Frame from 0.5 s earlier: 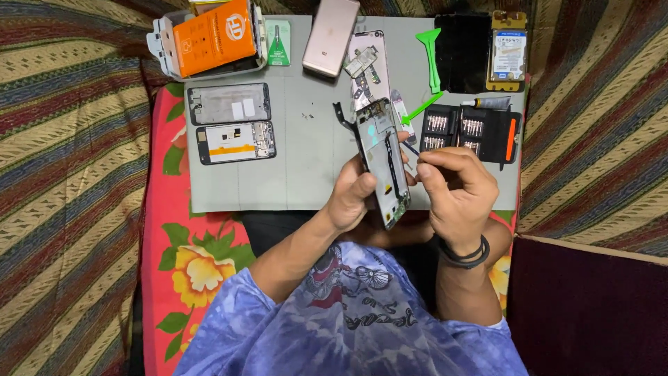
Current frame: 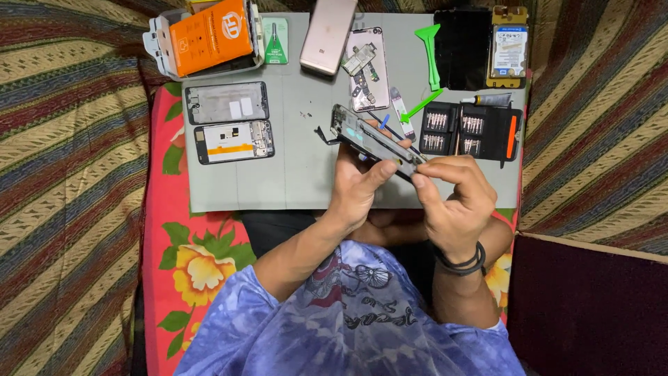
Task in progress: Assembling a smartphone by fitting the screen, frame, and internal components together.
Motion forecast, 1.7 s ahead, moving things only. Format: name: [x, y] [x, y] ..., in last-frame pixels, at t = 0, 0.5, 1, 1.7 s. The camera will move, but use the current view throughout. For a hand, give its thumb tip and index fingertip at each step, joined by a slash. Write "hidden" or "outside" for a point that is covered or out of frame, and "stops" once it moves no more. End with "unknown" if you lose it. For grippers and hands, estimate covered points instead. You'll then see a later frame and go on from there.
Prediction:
left hand: [396, 164]/[380, 125] [395, 156]/[372, 124] [396, 154]/[365, 118] [356, 151]/[334, 110]
right hand: [415, 170]/[422, 166] [407, 163]/[413, 158] [402, 165]/[408, 160] [437, 162]/[441, 160]

